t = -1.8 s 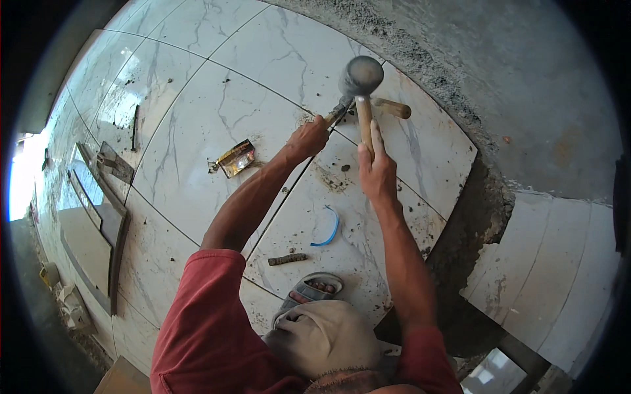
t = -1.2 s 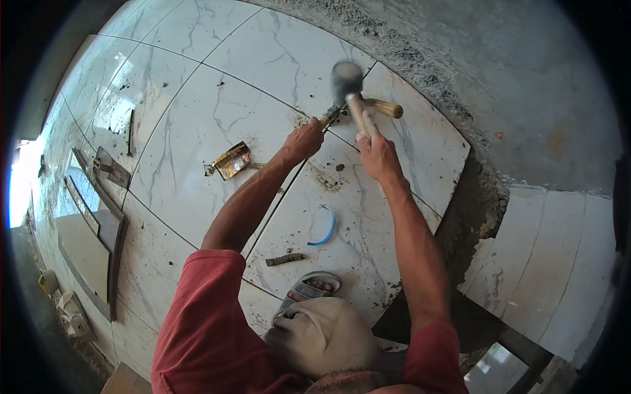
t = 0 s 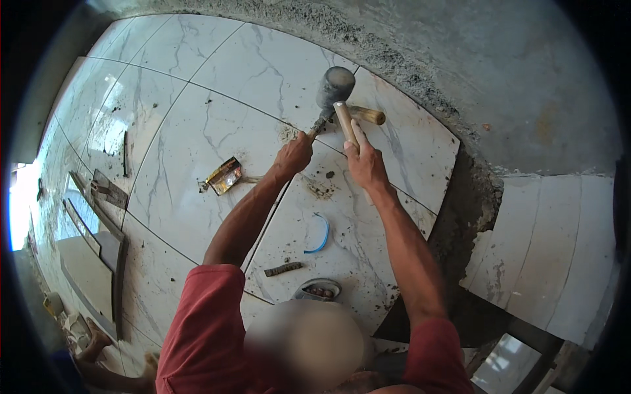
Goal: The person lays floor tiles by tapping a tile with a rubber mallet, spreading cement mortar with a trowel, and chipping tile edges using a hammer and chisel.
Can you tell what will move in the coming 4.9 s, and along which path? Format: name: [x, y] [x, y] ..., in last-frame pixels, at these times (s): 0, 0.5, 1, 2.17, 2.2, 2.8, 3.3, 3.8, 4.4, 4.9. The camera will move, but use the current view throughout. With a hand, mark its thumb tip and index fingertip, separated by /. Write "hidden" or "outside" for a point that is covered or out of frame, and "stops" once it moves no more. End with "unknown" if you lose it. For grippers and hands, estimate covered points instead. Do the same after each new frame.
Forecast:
rubber mallet with wooden handle: [340, 105] [344, 105] [420, 140] [420, 96] [411, 96] [412, 117] [394, 146] [427, 159] [424, 170] [432, 175]
small hatchet hammer with wooden handle: [314, 132] [308, 131] [309, 132] [313, 131] [313, 131] [316, 129] [314, 130] [308, 132] [308, 130] [301, 126]
right hand: [347, 146]/[356, 121] [352, 152]/[362, 128] [408, 182]/[418, 172] [394, 123]/[392, 130] [393, 124]/[394, 130] [399, 141]/[399, 150] [389, 181]/[393, 186] [402, 183]/[406, 188] [404, 202]/[402, 204] [407, 203]/[404, 206]

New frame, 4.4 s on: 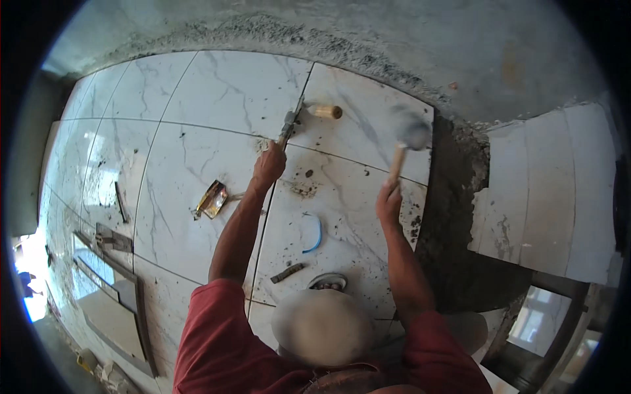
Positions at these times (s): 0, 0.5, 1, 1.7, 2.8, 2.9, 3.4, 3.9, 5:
rubber mallet with wooden handle: [403, 147] [412, 149] [422, 149] [388, 151] [350, 71] [354, 80] [356, 104] [359, 120] [384, 227]
small hatchet hammer with wooden handle: [283, 138] [275, 135] [270, 139] [286, 138] [283, 141] [281, 141] [286, 139] [283, 139] [254, 184]
left hand: [288, 152]/[280, 149] [279, 151]/[272, 148] [278, 154]/[271, 151] [287, 152]/[279, 149] [282, 154]/[274, 152] [286, 151]/[278, 150] [284, 155]/[276, 154] [284, 153]/[276, 149] [256, 191]/[247, 186]
right hand: [390, 182]/[391, 185] [393, 183]/[392, 187] [403, 191]/[403, 195] [389, 185]/[392, 187] [349, 111]/[354, 119] [355, 117]/[361, 123] [357, 136]/[363, 144] [360, 155]/[363, 163] [363, 265]/[363, 266]

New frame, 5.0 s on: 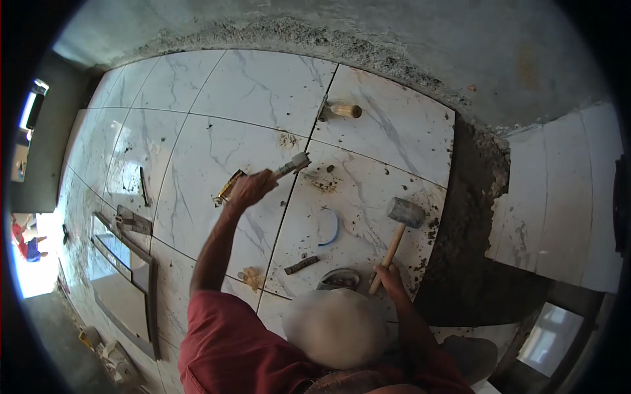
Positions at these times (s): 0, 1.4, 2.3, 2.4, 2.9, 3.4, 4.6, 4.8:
rubber mallet with wooden handle: [401, 228] [336, 137] [340, 138] [338, 139] [410, 234] [409, 229] [394, 129] [395, 119]
small hatchet hammer with wooden handle: [275, 175] [291, 123] [293, 123] [289, 125] [298, 131] [289, 129] [309, 129] [307, 132]
left hand: [276, 183]/[268, 177] [294, 132]/[294, 125] [294, 133]/[296, 124] [293, 133]/[295, 125] [297, 136]/[298, 131] [287, 134]/[285, 128] [307, 144]/[300, 140] [307, 146]/[301, 142]
right hand: [377, 264]/[378, 265] [339, 150]/[347, 145] [339, 148]/[347, 151] [342, 154]/[350, 159] [405, 245]/[404, 247] [401, 238]/[402, 243] [388, 148]/[393, 143] [389, 138]/[395, 133]

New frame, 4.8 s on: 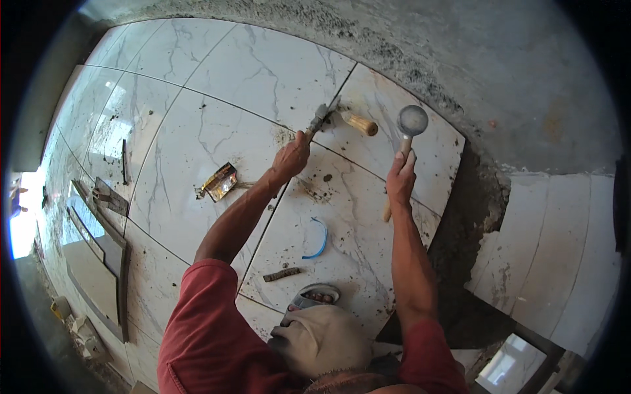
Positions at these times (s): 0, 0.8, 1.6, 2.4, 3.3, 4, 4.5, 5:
rubber mallet with wooden handle: [408, 138] [394, 100] [402, 91] [434, 181] [410, 178] [366, 263] [373, 265] [373, 265]
small hatchet hammer with wooden handle: [311, 132] [306, 132] [312, 130] [314, 134] [304, 129] [227, 236] stops
left hand: [308, 148]/[302, 142] [307, 149]/[300, 145] [311, 149]/[306, 142] [306, 144]/[300, 137] [304, 141]/[299, 136] [228, 232]/[227, 241] [340, 172]/[334, 147] [344, 172]/[338, 147]
right hand: [397, 158]/[404, 153] [388, 128]/[396, 133] [392, 122]/[392, 130] [414, 199]/[416, 201] [394, 204]/[394, 209] [355, 293]/[359, 303] [409, 149]/[431, 124] [400, 129]/[419, 115]

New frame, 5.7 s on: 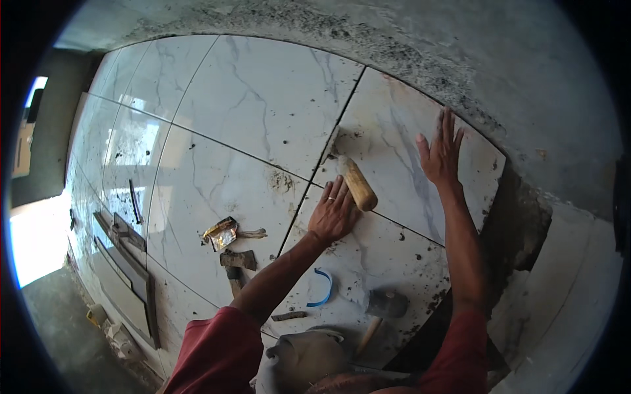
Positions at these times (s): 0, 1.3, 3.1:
steel trowel with wooden handle: [346, 164] [466, 236] [508, 271]
left hand: [360, 212]/[357, 189] [364, 201]/[362, 176] unknown
right hand: [424, 134]/[446, 111] [447, 252]/[452, 229] [524, 275]/[526, 262]

